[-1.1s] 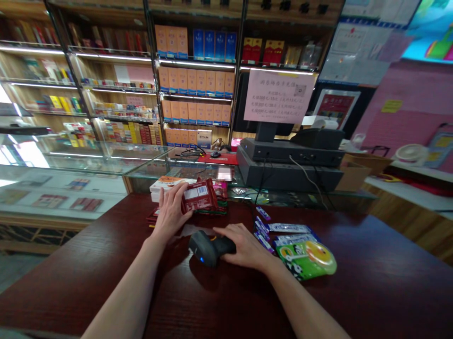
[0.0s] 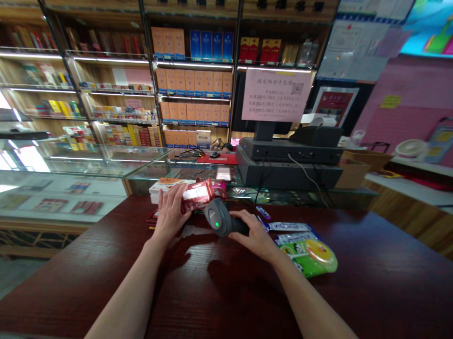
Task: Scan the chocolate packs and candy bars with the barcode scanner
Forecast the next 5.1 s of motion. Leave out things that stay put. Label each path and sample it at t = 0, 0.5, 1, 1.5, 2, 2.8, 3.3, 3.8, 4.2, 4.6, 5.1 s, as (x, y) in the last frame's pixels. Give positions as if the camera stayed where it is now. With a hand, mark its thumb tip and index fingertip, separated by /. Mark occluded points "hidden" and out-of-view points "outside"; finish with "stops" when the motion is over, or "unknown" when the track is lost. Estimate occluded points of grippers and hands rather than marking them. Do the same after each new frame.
black handheld barcode scanner: (225, 220) (214, 246) (211, 255) stops
maroon and pink chocolate pack: (197, 194) (198, 196) (199, 196) (201, 198) (211, 203) (216, 204) (218, 202) (222, 202) (223, 204) (224, 208) (224, 209)
left hand: (188, 208)/(186, 185) (188, 208)/(187, 185) (190, 208)/(188, 185) (192, 209)/(191, 187) (200, 215)/(202, 191) (204, 216)/(202, 189) (207, 215)/(200, 194) (207, 210)/(207, 195) (204, 207)/(204, 197) (205, 207)/(203, 199) (200, 207)/(205, 208)
right hand: (229, 233)/(227, 216) (223, 261)/(214, 232) (221, 267)/(211, 240) (225, 252)/(217, 236) (232, 223)/(228, 208) (234, 221)/(231, 204) (236, 218)/(233, 201) (239, 216)/(237, 201) (241, 214)/(238, 203) (241, 213)/(243, 203) (248, 211)/(242, 211)

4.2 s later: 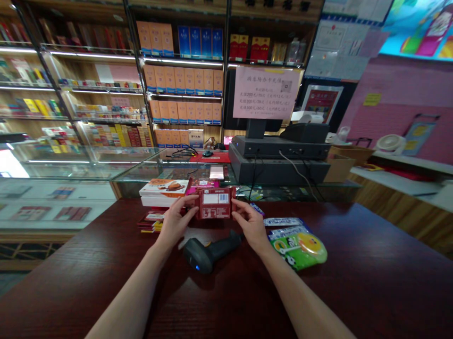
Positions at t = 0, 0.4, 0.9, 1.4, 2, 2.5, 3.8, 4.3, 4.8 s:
maroon and pink chocolate pack: (216, 203) (217, 207) (217, 208) (215, 206) (214, 205) (211, 200) (201, 182) stops
left hand: (197, 207)/(197, 197) (197, 207)/(195, 199) (193, 207)/(198, 208) (192, 206)/(197, 206) (194, 208)/(197, 205) (190, 203)/(195, 196) (189, 191)/(190, 178) stops
right hand: (234, 212)/(231, 201) (235, 211)/(236, 201) (241, 209)/(235, 209) (239, 209)/(233, 206) (239, 210)/(231, 202) (228, 220)/(228, 194) (213, 194)/(213, 178) stops

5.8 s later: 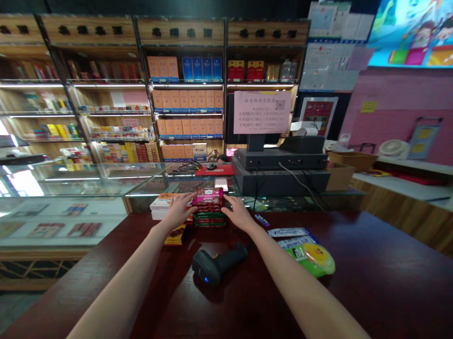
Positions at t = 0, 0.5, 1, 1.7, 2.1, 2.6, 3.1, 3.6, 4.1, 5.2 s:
blue and white candy bar: (288, 232) (288, 232) (288, 232) (288, 232) (288, 232) (290, 232) (291, 231) (287, 222) (267, 210) (219, 217)
left hand: (195, 207)/(197, 194) (202, 207)/(207, 196) (222, 214)/(230, 205) (254, 231)/(260, 223) (266, 234)/(271, 226) (272, 235)/(275, 226) (271, 233)/(275, 226) (266, 222)/(270, 213) (246, 211)/(253, 203) (200, 222)/(202, 209)
right hand: (223, 208)/(222, 195) (234, 213)/(232, 200) (251, 218)/(244, 208) (279, 226)/(268, 219) (284, 232)/(276, 222) (301, 234)/(289, 223) (300, 234)/(293, 224) (298, 229)/(290, 218) (278, 217)/(273, 206) (243, 219)/(232, 206)

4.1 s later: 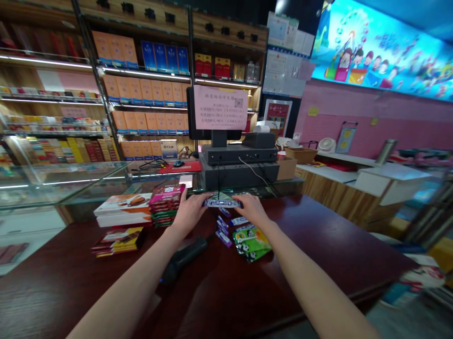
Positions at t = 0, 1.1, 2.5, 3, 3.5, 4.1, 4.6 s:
black handheld barcode scanner: (181, 261) (181, 261) (181, 261) (181, 261) (181, 261) (165, 265) (168, 239)
blue and white candy bar: (222, 202) (152, 216) (145, 216) (148, 218) (152, 217) (143, 222) (144, 223)
left hand: (206, 205)/(212, 197) (155, 222)/(157, 209) (149, 223)/(150, 214) (156, 228)/(157, 215) (147, 226)/(148, 215) (139, 228)/(139, 216) (138, 227)/(138, 217)
right hand: (236, 207)/(232, 198) (202, 213)/(191, 201) (196, 214)/(194, 210) (195, 215)/(194, 211) (195, 219)/(195, 213) (182, 269)/(171, 250) (181, 250)/(176, 229)

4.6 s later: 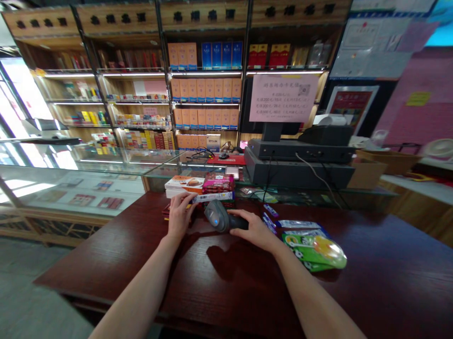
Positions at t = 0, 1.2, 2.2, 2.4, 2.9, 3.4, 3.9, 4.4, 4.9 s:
black handheld barcode scanner: (222, 218) (218, 240) (222, 242) stops
blue and white candy bar: (213, 197) (214, 197) (222, 201) (226, 203) (227, 207) (228, 205) (227, 204) (228, 206) (224, 215)
left hand: (196, 203)/(196, 194) (196, 203)/(197, 194) (201, 205)/(203, 196) (203, 206)/(206, 197) (206, 208)/(209, 200) (208, 209)/(212, 200) (207, 207)/(209, 203) (209, 209)/(211, 203) (202, 215)/(207, 210)
right hand: (231, 232)/(226, 212) (230, 251)/(220, 227) (244, 207)/(244, 206) (249, 201)/(250, 197) (242, 203)/(240, 213) (245, 203)/(242, 203) (246, 203)/(245, 199) (244, 208)/(245, 199) (240, 217)/(238, 212)

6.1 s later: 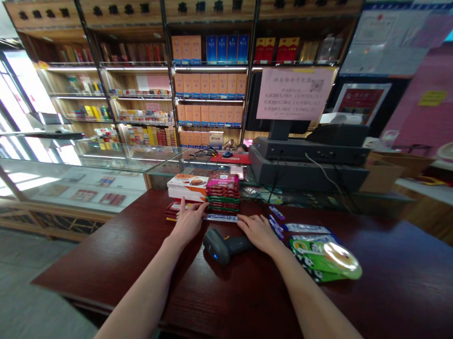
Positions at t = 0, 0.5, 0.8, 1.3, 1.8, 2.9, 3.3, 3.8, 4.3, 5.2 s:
blue and white candy bar: (307, 229) (307, 229) (307, 229) (307, 229) (307, 229) (307, 229) (308, 227) (308, 227) (307, 215) (252, 199)
left hand: (199, 216)/(210, 204) (200, 215)/(207, 203) (200, 215)/(208, 204) (207, 214)/(217, 208) (213, 209)/(224, 209) (286, 220)/(290, 220) (291, 225)/(290, 222) (290, 226)/(290, 223) (286, 213)/(286, 211) (229, 198)/(228, 197)
right hand: (239, 221)/(236, 217) (239, 222)/(235, 214) (242, 219)/(238, 211) (259, 217)/(250, 208) (277, 213)/(268, 205) (331, 224)/(318, 218) (330, 227)/(320, 221) (328, 231)/(323, 225) (328, 220)/(325, 216) (272, 201)/(279, 199)

